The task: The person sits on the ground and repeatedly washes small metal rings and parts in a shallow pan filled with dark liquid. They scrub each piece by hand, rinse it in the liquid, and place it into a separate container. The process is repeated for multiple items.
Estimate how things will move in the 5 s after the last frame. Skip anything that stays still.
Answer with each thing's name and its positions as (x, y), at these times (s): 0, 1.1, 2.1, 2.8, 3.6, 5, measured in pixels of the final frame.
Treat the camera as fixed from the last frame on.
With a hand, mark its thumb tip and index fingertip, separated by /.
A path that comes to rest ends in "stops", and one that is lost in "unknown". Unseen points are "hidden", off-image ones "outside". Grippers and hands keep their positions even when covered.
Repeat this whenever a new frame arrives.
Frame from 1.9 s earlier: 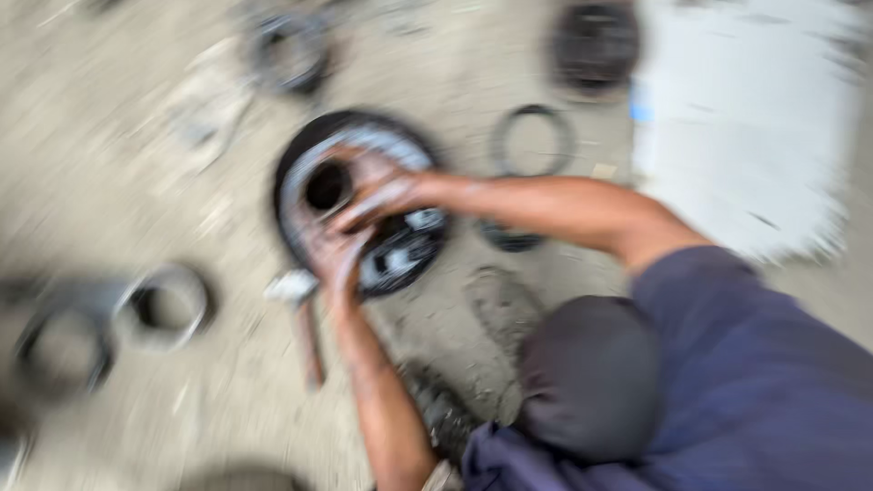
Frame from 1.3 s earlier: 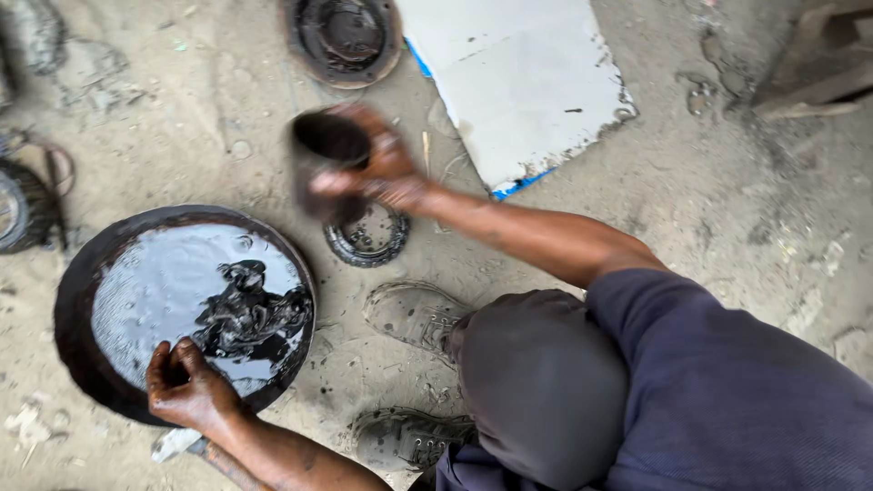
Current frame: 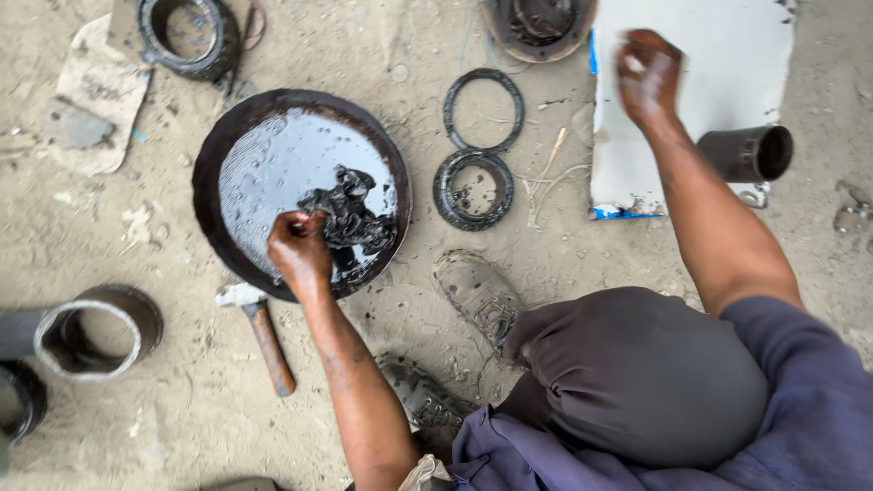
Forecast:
small dark metal ring: hidden (402, 60) (317, 206) (303, 202) (298, 197) (252, 290)
black soaked rag: (349, 213) (279, 249) (296, 228) (302, 211) (305, 226) (329, 263)
left hand: (321, 216)/(308, 222) (339, 222)/(261, 207) (303, 201)/(273, 211) (313, 200)/(295, 200) (297, 217)/(294, 216) (200, 313)/(215, 266)
right hand: (627, 47)/(631, 35) (429, 64)/(431, 37) (323, 193)/(327, 200) (302, 196)/(298, 208) (316, 182)/(290, 191) (346, 263)/(298, 245)

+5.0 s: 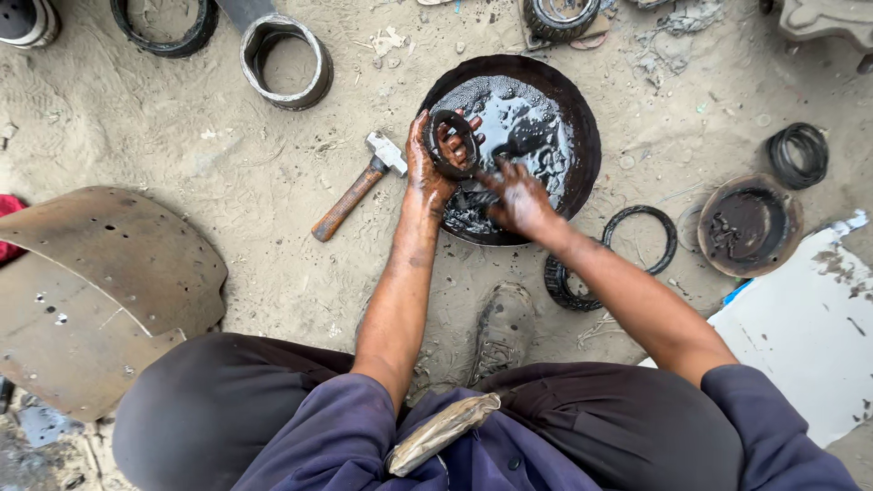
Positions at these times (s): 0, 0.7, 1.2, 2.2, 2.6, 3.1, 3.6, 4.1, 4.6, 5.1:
small dark metal ring: (452, 143) (489, 138) (523, 169) (482, 174) (491, 182) (455, 163) (468, 166) (466, 172) (492, 169) (492, 167)
black soaked rag: (488, 195) (519, 142) (531, 187) (492, 151) (509, 165) (498, 168) (507, 159) (474, 163) (502, 167) (496, 203)
left hand: (421, 110)/(461, 107) (456, 120)/(486, 115) (510, 136)/(518, 131) (462, 155)/(494, 149) (464, 149)/(485, 142) (425, 127)/(464, 126) (428, 134)/(468, 134) (444, 143)/(468, 142) (475, 135)/(500, 146) (506, 155)/(499, 146)
right hand: (489, 208)/(484, 164) (509, 198)/(494, 164) (491, 205)/(494, 166) (495, 139)/(489, 127) (513, 153)/(518, 148) (497, 192)/(517, 132) (527, 175)/(517, 149) (488, 182)/(486, 156) (500, 163)/(507, 156) (493, 190)/(497, 185)

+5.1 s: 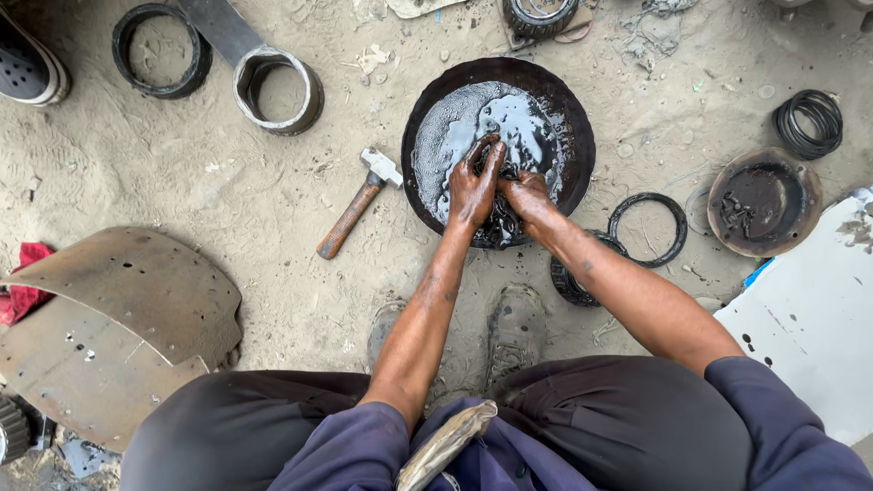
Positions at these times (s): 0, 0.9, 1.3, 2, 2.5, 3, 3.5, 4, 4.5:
small dark metal ring: (491, 162) (452, 159) (457, 157) (480, 167) (498, 163) (460, 160) (463, 166) (478, 157) (523, 135)
black soaked rag: (502, 198) (503, 165) (500, 168) (495, 147) (510, 208) (505, 154) (518, 154) (489, 122) (499, 171)
left hand: (498, 149)/(494, 141) (408, 129)/(452, 127) (428, 132)/(457, 124) (473, 149)/(478, 141) (463, 144)/(474, 145) (431, 133)/(455, 139) (421, 129)/(460, 143) (460, 160)/(463, 126) (532, 146)/(525, 132)
right hand: (496, 185)/(501, 179) (494, 201)/(486, 151) (520, 183)/(502, 159) (484, 151)/(493, 144) (544, 145)/(558, 140) (505, 177)/(514, 130) (510, 150)/(524, 118) (490, 116)/(511, 112) (507, 135)/(513, 134)

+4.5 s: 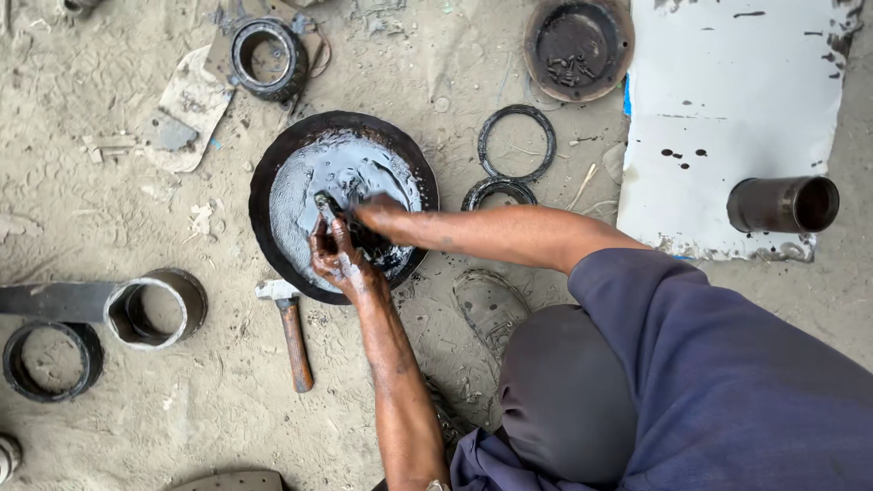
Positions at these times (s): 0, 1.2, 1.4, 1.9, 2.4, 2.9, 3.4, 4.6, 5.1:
small dark metal ring: (331, 218) (362, 185) (361, 188) (376, 182) (381, 181) (387, 189) (372, 203) (362, 234) (354, 227)
black soaked rag: (370, 229) (387, 242) (387, 242) (373, 242) (342, 230) (353, 226) (343, 221) (331, 266) (350, 240)
left hand: (344, 220)/(333, 213) (364, 208)/(352, 196) (350, 218)/(337, 212) (406, 263)/(364, 229) (363, 246)/(341, 218) (365, 244)/(352, 220) (354, 205)/(337, 202) (309, 248)/(334, 240) (323, 246)/(349, 214)
right hand: (347, 202)/(355, 191) (364, 198)/(369, 195) (365, 190)/(364, 197) (400, 156)/(404, 167) (377, 174)/(377, 181) (388, 188)/(389, 188) (384, 220)/(377, 223) (376, 225)/(367, 229) (370, 221)/(361, 224)

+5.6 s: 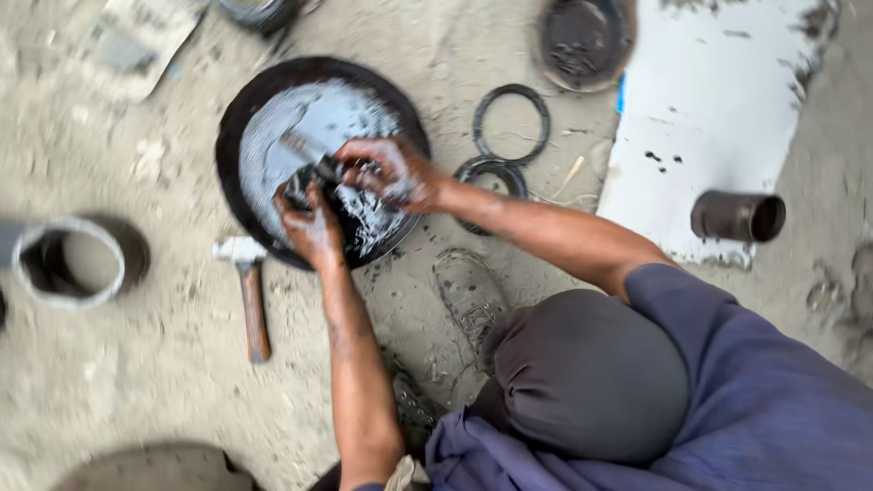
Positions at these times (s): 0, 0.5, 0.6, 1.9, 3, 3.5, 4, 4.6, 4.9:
small dark metal ring: (312, 155) (394, 161) (435, 156) (490, 210) stops
black soaked rag: (307, 188) (327, 197) (330, 196) (337, 196) (336, 193) (328, 177) (340, 201) (311, 209) (284, 236)
black grooved ring: outside outside outside outside outside outside outside (366, 14) (286, 222)
left hand: (316, 186)/(288, 184) (344, 209)/(308, 183) (345, 207)/(312, 182) (350, 204)/(315, 180) (341, 211)/(318, 180) (374, 200)/(331, 154) (372, 208)/(333, 175) (343, 220)/(315, 189) (308, 243)/(283, 222)
right hand: (344, 180)/(334, 165) (426, 176)/(418, 167) (468, 171)/(456, 161) (488, 248)/(493, 229) (611, 58)/(606, 51) (571, 24)/(575, 22) outside (423, 6)/(424, 4) (304, 160)/(307, 156)

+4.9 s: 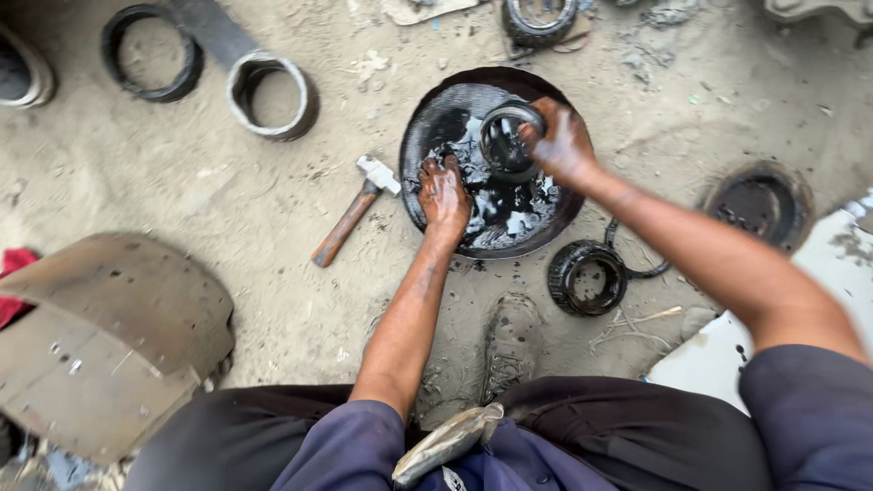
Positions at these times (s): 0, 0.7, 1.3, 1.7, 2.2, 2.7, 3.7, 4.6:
black soaked rag: (441, 166) (436, 177) (418, 170) (432, 171) (436, 170) hidden hidden hidden
black grooved ring: (513, 140) (501, 167) (481, 165) (487, 167) (494, 158) (494, 163) (516, 157) (871, 390)
left hand: (451, 186)/(449, 156) (458, 199)/(439, 166) (459, 188)/(437, 155) (464, 194)/(440, 161) (465, 185)/(444, 149) (472, 159)/(465, 134) (505, 136)/(509, 131) (522, 166)/(511, 154)
right hand: (528, 122)/(527, 122) (508, 186)/(490, 175) (509, 185)/(504, 173) (517, 194)/(512, 189) (513, 170)/(511, 166) (511, 154)/(503, 149) (532, 172)/(532, 150) outside

